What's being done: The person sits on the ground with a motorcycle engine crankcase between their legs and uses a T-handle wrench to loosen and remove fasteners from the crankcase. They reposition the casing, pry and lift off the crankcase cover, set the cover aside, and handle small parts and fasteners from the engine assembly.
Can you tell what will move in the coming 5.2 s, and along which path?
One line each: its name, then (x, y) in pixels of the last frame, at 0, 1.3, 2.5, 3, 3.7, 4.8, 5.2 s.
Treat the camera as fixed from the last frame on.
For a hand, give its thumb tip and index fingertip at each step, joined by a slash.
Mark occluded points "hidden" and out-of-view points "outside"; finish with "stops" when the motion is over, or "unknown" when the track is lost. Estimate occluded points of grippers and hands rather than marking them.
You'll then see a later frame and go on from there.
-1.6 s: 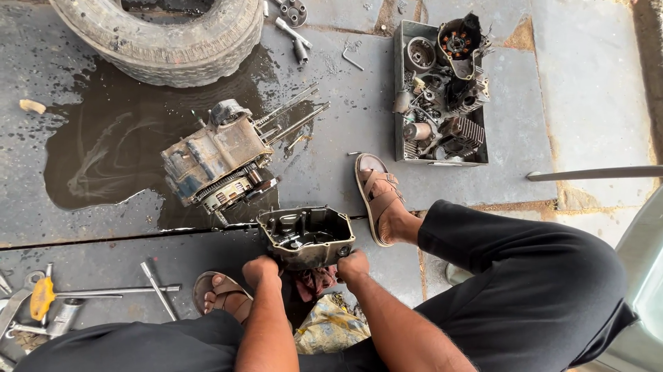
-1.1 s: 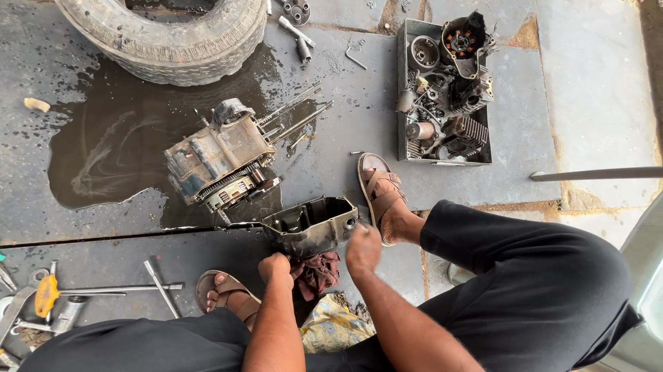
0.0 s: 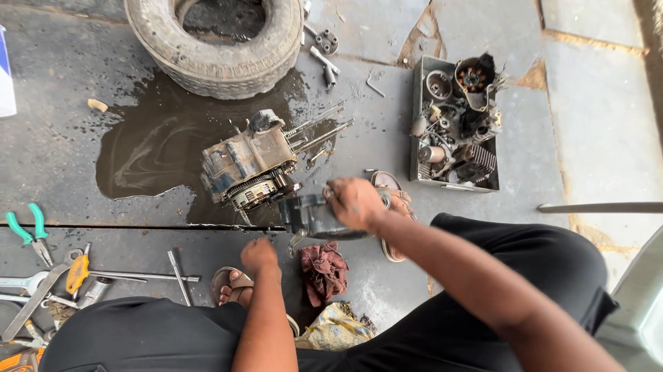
oily crankcase cover: (326, 214) (354, 166) (355, 172) (335, 180) (308, 161) (217, 170) (231, 178)
bunch of long bolts: hidden hidden hidden (412, 246) (438, 154) (346, 211) (329, 222)
left hand: (263, 242)/(268, 242) (293, 191)/(292, 181) (275, 181)/(288, 184) (260, 196)/(272, 190) (254, 198)/(245, 199) (167, 233)/(158, 225) (190, 229)/(181, 238)
right hand: (324, 194)/(334, 199) (387, 165)/(385, 160) (402, 203)/(397, 189) (393, 227)/(387, 215) (426, 149)/(414, 159) (280, 257)/(271, 252) (327, 219)/(321, 221)

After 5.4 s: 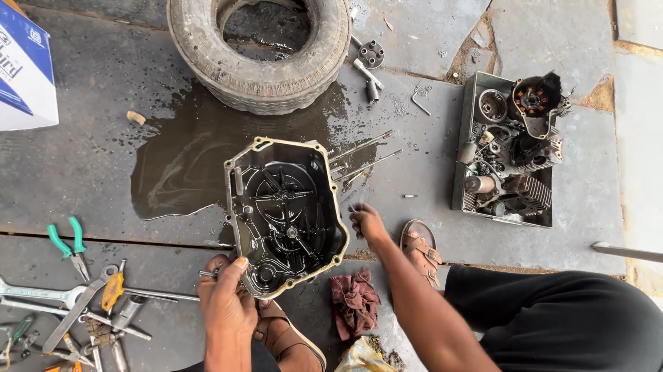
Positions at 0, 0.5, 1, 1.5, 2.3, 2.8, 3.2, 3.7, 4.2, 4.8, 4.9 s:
oily crankcase cover: (286, 215) (283, 214) (285, 215) (298, 208) (320, 215) (310, 202) (278, 181) (283, 180) stops
bunch of long bolts: (354, 213) (341, 199) (341, 202) (395, 173) (369, 217) (405, 159) (407, 159) (391, 176) (280, 182) stops
left hand: (240, 261)/(229, 273) (242, 257)/(237, 252) (242, 259)/(234, 255) (277, 252)/(267, 250) (295, 231)/(287, 228) (289, 234)/(287, 234) (276, 217)/(269, 220) (277, 216)/(264, 221) stops
right hand: (354, 211)/(351, 211) (329, 217)/(334, 217) (331, 218)/(334, 216) (388, 172)/(383, 175) (369, 192)/(367, 196) (410, 159)/(401, 165) (413, 159)/(404, 165) (394, 169)/(384, 170) (362, 170)/(359, 164) (310, 190)/(307, 184) (309, 192)/(305, 181)

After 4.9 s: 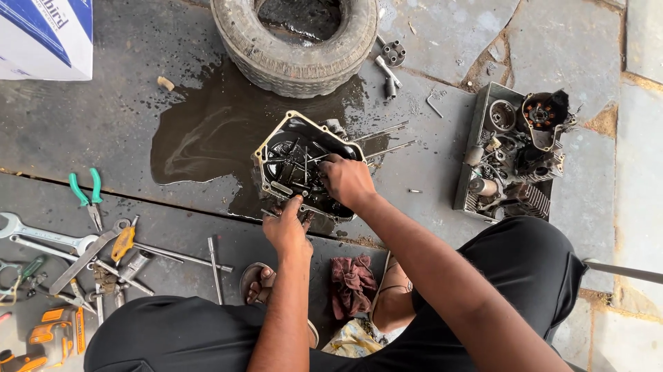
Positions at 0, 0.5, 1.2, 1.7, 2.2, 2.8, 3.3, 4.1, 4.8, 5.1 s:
oily crankcase cover: (307, 167) (306, 168) (312, 166) (310, 168) (311, 169) (312, 170) (320, 169) (309, 168) (290, 189) (290, 191)
bunch of long bolts: (301, 165) (301, 166) (305, 163) (303, 164) (304, 166) (305, 168) (312, 165) (306, 166) (289, 182) (290, 183)
small round metal part: hidden (339, 160) (434, 209) (445, 228) (442, 234) (376, 164) hidden hidden hidden hidden
left hand: (298, 199)/(282, 197) (299, 198)/(284, 196) (300, 199)/(285, 197) (298, 201)/(284, 198) (298, 202)/(285, 201) (300, 202)/(285, 202) (294, 201)/(279, 208) (296, 201)/(283, 196) (280, 220)/(268, 212) (280, 223)/(267, 215)
right hand: (325, 180)/(323, 169) (339, 169)/(338, 158) (446, 214)/(440, 200) (449, 234)/(473, 218) (442, 239)/(467, 230) (375, 168)/(377, 157) (360, 200)/(357, 194) (375, 198)/(363, 195) (411, 200)/(407, 194) (367, 178)/(363, 174)

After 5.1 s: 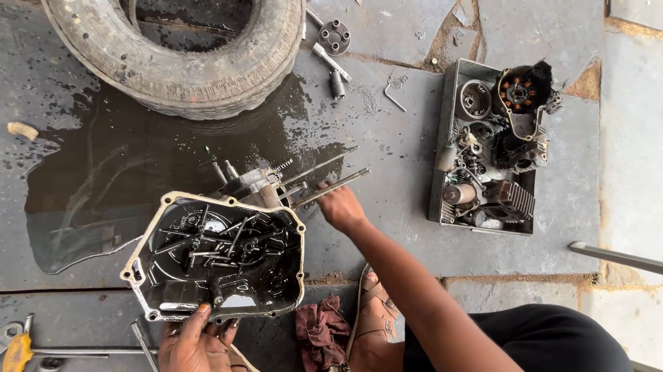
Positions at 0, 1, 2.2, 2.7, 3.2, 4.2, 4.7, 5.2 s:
oily crankcase cover: (218, 257) (209, 301) (248, 275) (345, 281) (389, 217) (403, 180) stops
dark red rag: (322, 332) (322, 332) (322, 332) (322, 332) (322, 332) (329, 301) (343, 280) (344, 282)
bunch of long bolts: (215, 246) (208, 288) (242, 263) (343, 274) (385, 220) (397, 180) stops
left hand: (205, 310)/(190, 296) (217, 292)/(198, 282) (243, 278)/(235, 279) (315, 290)/(305, 285) (369, 237)/(369, 240) (321, 293)/(319, 287) (342, 292)/(344, 275) (347, 299)/(345, 291)
right hand: (324, 199)/(319, 194) (337, 280)/(326, 267) (367, 272)/(364, 243) (497, 236)/(496, 203) (557, 286)/(558, 240) (352, 250)/(353, 241) (336, 250)/(325, 253) (340, 247)/(334, 253)

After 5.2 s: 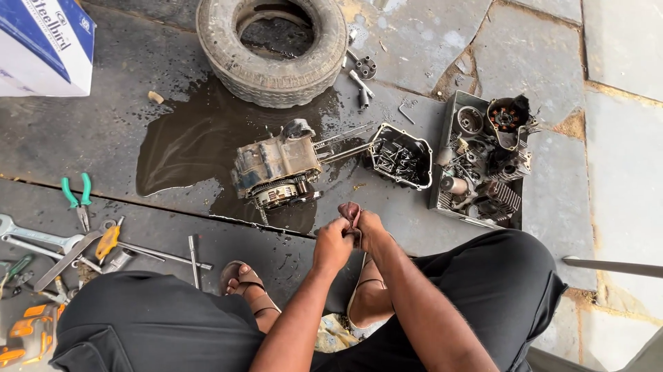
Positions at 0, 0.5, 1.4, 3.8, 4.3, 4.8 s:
dark red rag: (350, 216) (354, 213) (337, 220) hidden hidden hidden
worn tire: (272, 40) (272, 40) (272, 40) outside outside hidden
left hand: (351, 233)/(350, 227) (351, 220)/(349, 212) (340, 235)/(334, 230) unknown
right hand: (351, 209)/(345, 211) (351, 208)/(340, 213) (336, 219)/(327, 217) (329, 30)/(306, 49) outside (362, 137)/(344, 137)

